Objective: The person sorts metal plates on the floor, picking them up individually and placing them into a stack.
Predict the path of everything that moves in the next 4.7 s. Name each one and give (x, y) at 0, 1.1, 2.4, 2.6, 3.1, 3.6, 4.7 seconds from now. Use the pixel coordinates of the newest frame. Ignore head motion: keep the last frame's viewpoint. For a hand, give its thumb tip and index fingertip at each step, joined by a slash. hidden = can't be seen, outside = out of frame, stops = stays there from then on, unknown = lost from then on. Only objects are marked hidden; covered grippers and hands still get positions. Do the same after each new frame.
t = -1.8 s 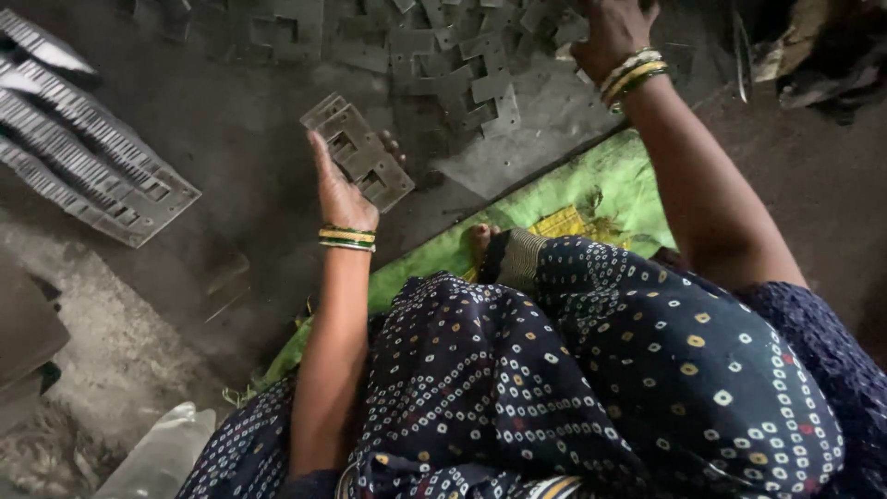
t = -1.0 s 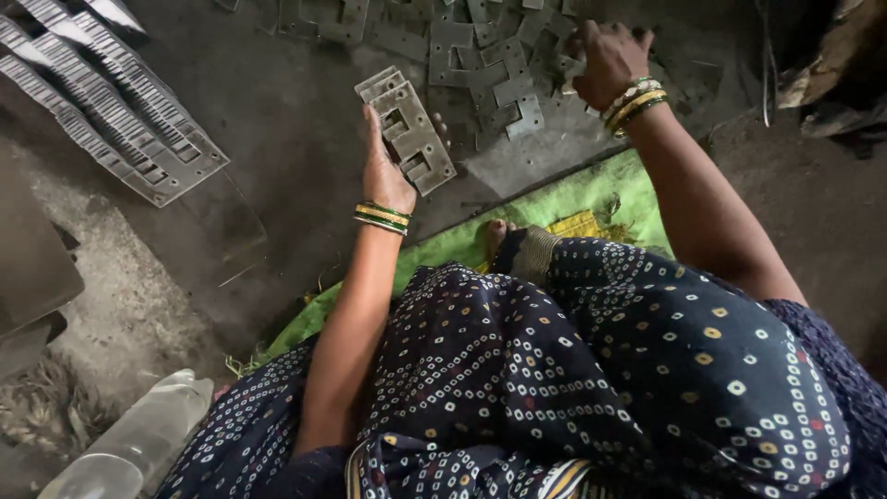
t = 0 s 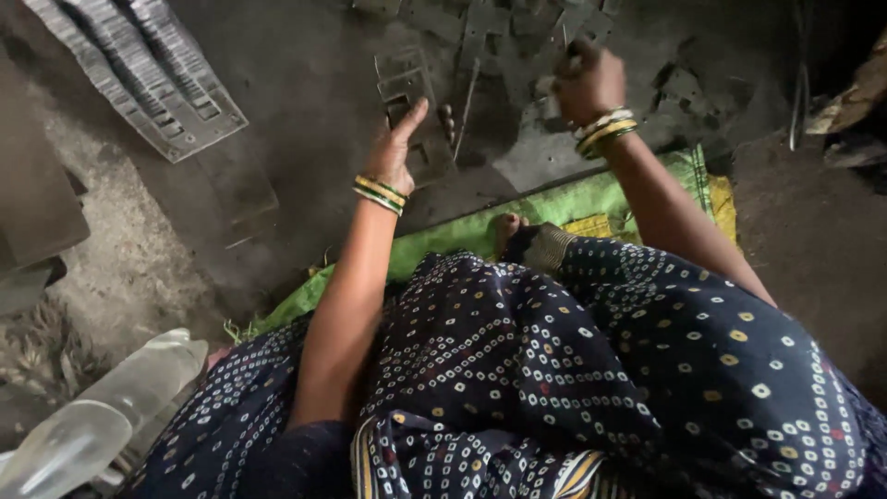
bundle of notched metal plates: (414, 114) (425, 132) (449, 100) (460, 98) (434, 117) (424, 111) (432, 120)
left hand: (421, 107)/(416, 95) (388, 109)/(395, 99) (482, 145)/(477, 118) (490, 141)/(478, 110) (446, 112)/(442, 101) (434, 123)/(427, 108) (431, 98)/(437, 94)
right hand: (552, 81)/(570, 52) (503, 115)/(482, 109) (540, 81)/(554, 46) (546, 94)/(553, 59) (750, 88)/(749, 59) unknown

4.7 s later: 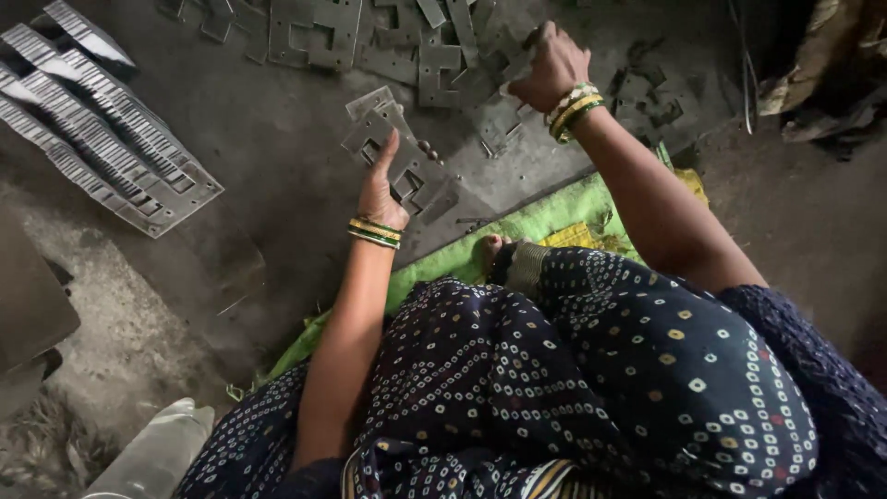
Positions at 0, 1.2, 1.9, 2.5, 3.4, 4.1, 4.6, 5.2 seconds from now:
notched metal plate: hidden hidden hidden hidden hidden (467, 88) (467, 88) (460, 113)
left hand: (394, 136)/(401, 129) (378, 137)/(391, 131) (385, 143)/(405, 143) (339, 135)/(399, 120) (385, 151)/(385, 135) (386, 140)/(394, 135) (372, 139)/(401, 127) (393, 150)/(398, 136)
right hand: (516, 80)/(538, 37) (614, 22)/(609, 17) (497, 124)/(513, 90) (459, 44)/(426, 40) (470, 74)/(463, 47) (509, 20)/(501, 6) (498, 87)/(469, 51) (489, 105)/(482, 83)

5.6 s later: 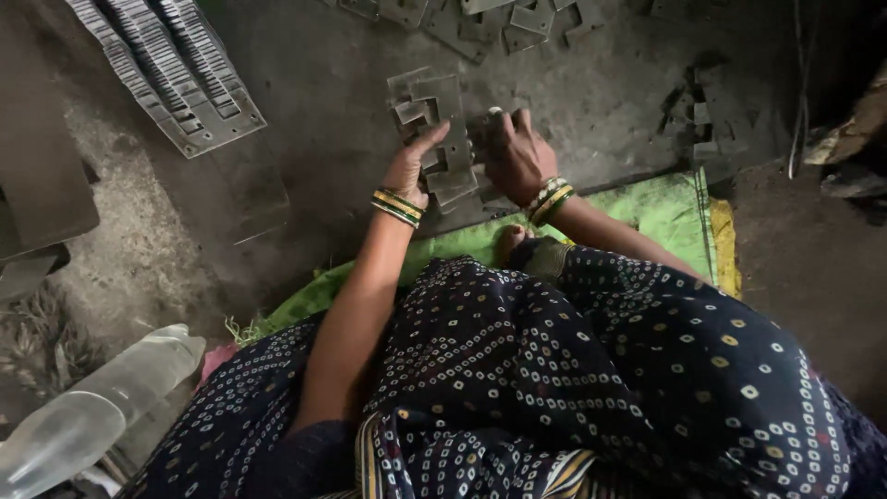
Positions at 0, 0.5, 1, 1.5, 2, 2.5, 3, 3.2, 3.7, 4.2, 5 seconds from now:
notched metal plate: (486, 139) (491, 115) hidden hidden hidden hidden hidden hidden hidden hidden hidden
left hand: (441, 128)/(445, 122) (418, 119)/(444, 117) (409, 123)/(416, 114) (397, 111)/(432, 106) (380, 109)/(420, 100) (418, 117)/(439, 110) (384, 108)/(418, 99) (387, 118)/(415, 108) (394, 118)/(429, 118) (423, 124)/(443, 111) (421, 125)/(449, 117)
right hand: (488, 161)/(496, 116) (517, 108)/(512, 79) (538, 11)/outside (515, 39)/(513, 9) (569, 12)/outside (555, 42)/outside (525, 59)/(502, 36) (520, 9)/outside (513, 32)/(498, 23) (514, 51)/(549, 36) (514, 90)/outside

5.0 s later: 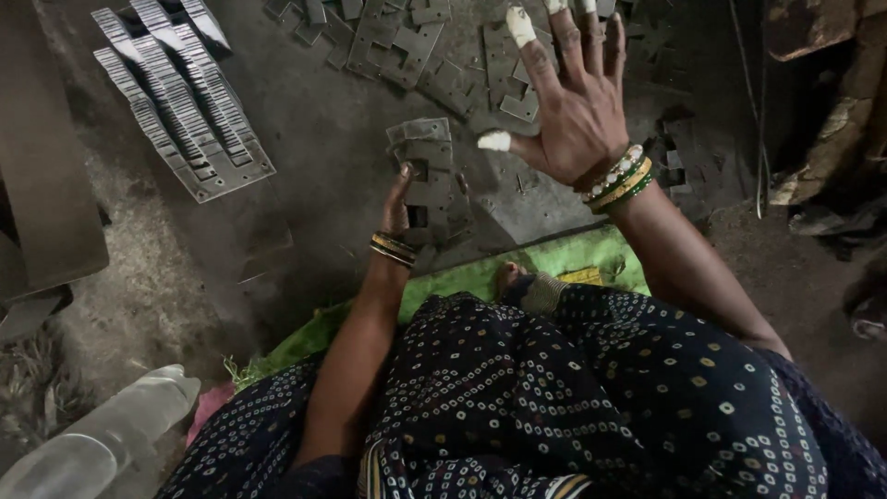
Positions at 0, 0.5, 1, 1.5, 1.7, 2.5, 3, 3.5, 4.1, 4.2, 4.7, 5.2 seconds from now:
bundle of notched metal plates: (430, 183) (431, 184) (422, 179) (430, 179) (428, 183) (428, 177) (438, 181) (442, 174) (413, 168) (423, 147) (431, 174) (437, 168)
tarnished notched metal plate: (500, 62) (500, 62) (500, 62) (500, 62) (500, 62) (505, 113) hidden hidden hidden hidden hidden hidden
left hand: (407, 169)/(433, 160) (427, 185)/(435, 175) (403, 174)/(418, 170) (407, 169)/(422, 161) (394, 166)/(409, 154) (415, 169)/(430, 162) (416, 177)/(426, 170) (424, 164)/(441, 157) (423, 176)/(421, 158) (431, 179)/(418, 153) (422, 172)/(406, 148) (354, 137)/(388, 109)
right hand: (490, 140)/(529, 27) (559, 117)/(577, 86) (649, 98)/(659, 53) (558, 123)/(549, 101) (537, 109)/(540, 71) (545, 114)/(543, 93) (549, 106)/(520, 85) (566, 138)/(567, 129) (516, 191)/(510, 163) (509, 190)/(513, 141) (452, 189)/(450, 134) (451, 188)/(472, 124)

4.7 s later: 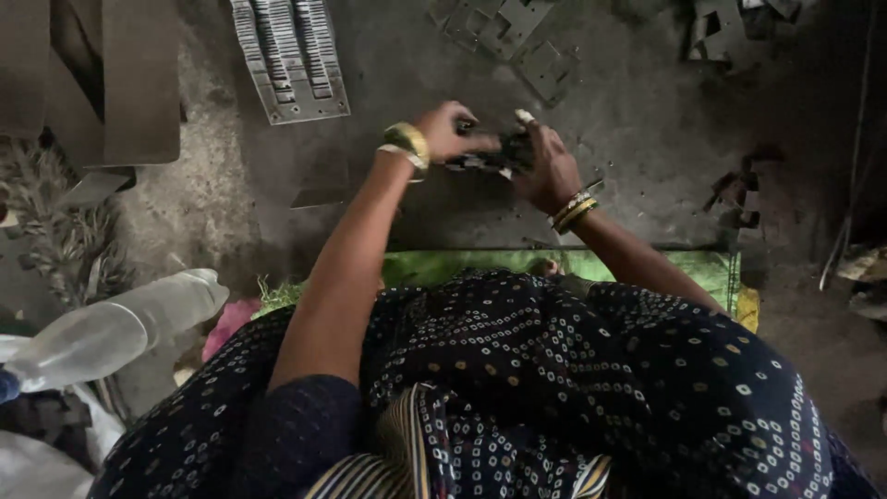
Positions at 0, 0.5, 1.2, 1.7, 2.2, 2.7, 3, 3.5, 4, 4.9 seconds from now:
bundle of notched metal plates: (492, 152) (501, 147) (528, 155) (309, 145) (259, 56) hidden hidden hidden hidden hidden
dark notched metal plate: hidden hidden hidden hidden (525, 147) (631, 136) (644, 139) hidden hidden hidden
left hand: (485, 148)/(473, 124) (432, 96)/(467, 82) (497, 150)/(514, 122) (299, 164)/(301, 118) (268, 96)/(243, 41) (297, 81)/(293, 66) (297, 185)/(305, 150) (283, 218)/(286, 183) (270, 233)/(274, 198) (275, 224)/(278, 191)
right hand: (509, 171)/(523, 115) (509, 169)/(549, 109) (535, 186)/(564, 125) (520, 190)/(539, 145) (527, 200)/(544, 161) (589, 191)/(608, 160) (639, 156)/(651, 121) (695, 117)/(710, 98) (790, 10)/(785, 13) (733, 59)/(746, 37)

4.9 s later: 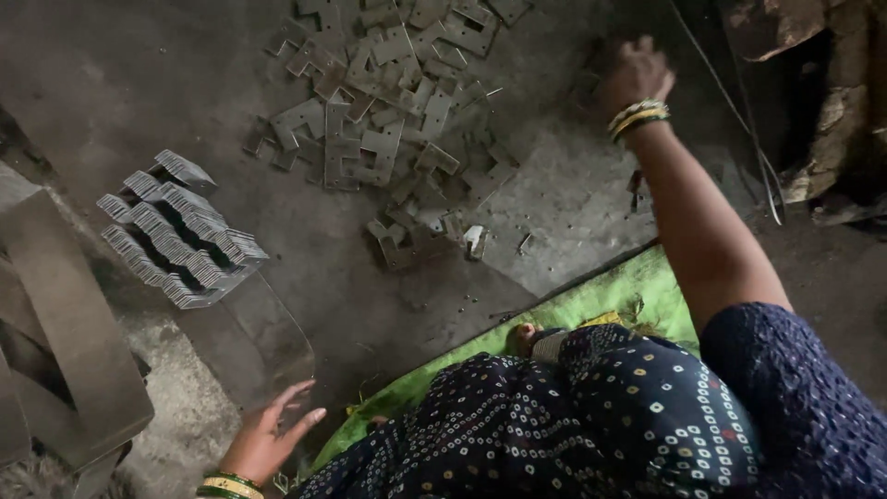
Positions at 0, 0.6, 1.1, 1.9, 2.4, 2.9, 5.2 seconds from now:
left hand: (319, 415)/(310, 380) (326, 410)/(316, 377) (322, 410)/(313, 378) (313, 418)/(307, 392) (326, 421)/(317, 394) (331, 422)/(315, 385) (359, 435)/(352, 389)
right hand: (622, 77)/(622, 57) (531, 148)/(522, 116) (620, 71)/(622, 53) (570, 5)/outside outside (463, 55)/(445, 35) (544, 17)/(533, 2)

